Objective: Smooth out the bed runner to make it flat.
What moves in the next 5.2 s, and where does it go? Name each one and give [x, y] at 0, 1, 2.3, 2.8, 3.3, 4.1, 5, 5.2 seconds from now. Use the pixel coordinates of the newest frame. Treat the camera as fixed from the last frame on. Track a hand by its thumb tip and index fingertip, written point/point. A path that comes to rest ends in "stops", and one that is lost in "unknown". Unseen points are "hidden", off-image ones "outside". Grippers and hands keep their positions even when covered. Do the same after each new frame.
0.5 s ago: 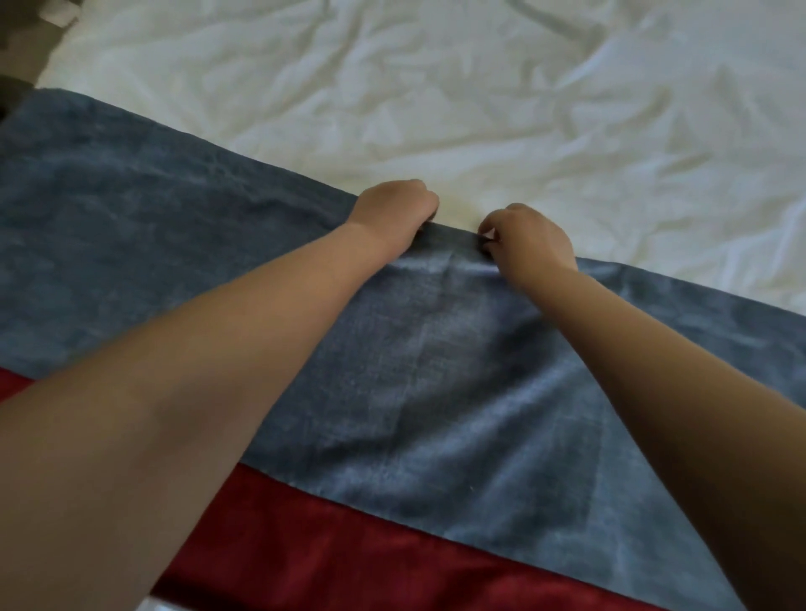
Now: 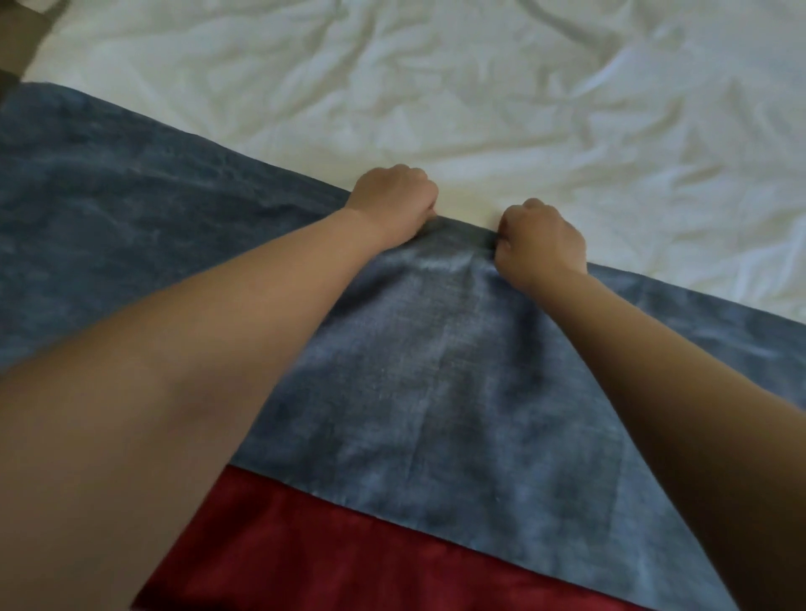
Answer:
blue-gray and red bed runner: [453, 397] [391, 389] [289, 379] [322, 354] [322, 354] [364, 377] [354, 413] [369, 430]
left hand: [432, 206]/[416, 209] [193, 116]/[178, 133] [7, 59]/[19, 62] outside outside outside [33, 576]/[42, 567] [60, 576]/[73, 580]
right hand: [514, 238]/[509, 234] [301, 157]/[309, 167] [90, 73]/[108, 84] outside outside outside/[3, 512] outside outside

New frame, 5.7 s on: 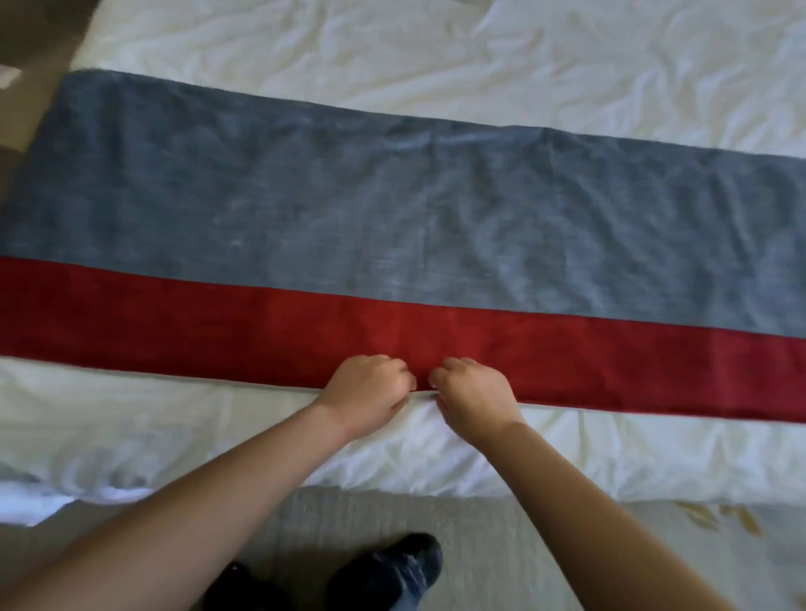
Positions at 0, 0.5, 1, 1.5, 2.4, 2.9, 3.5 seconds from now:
blue-gray and red bed runner: [460, 258] [500, 257] [500, 256] [483, 256] [493, 238] [522, 244] [566, 250]
left hand: [406, 390]/[407, 384] [474, 335]/[454, 322] [491, 142]/[479, 144] [432, 123]/[436, 128] [481, 117]/[466, 123] [503, 124]/[495, 132] [570, 132]/[565, 139]
right hand: [445, 387]/[435, 385] [474, 349]/[485, 346] [523, 158]/[522, 157] [500, 129]/[497, 130] [496, 120]/[496, 127] [579, 124]/[583, 134] [636, 139]/[638, 146]

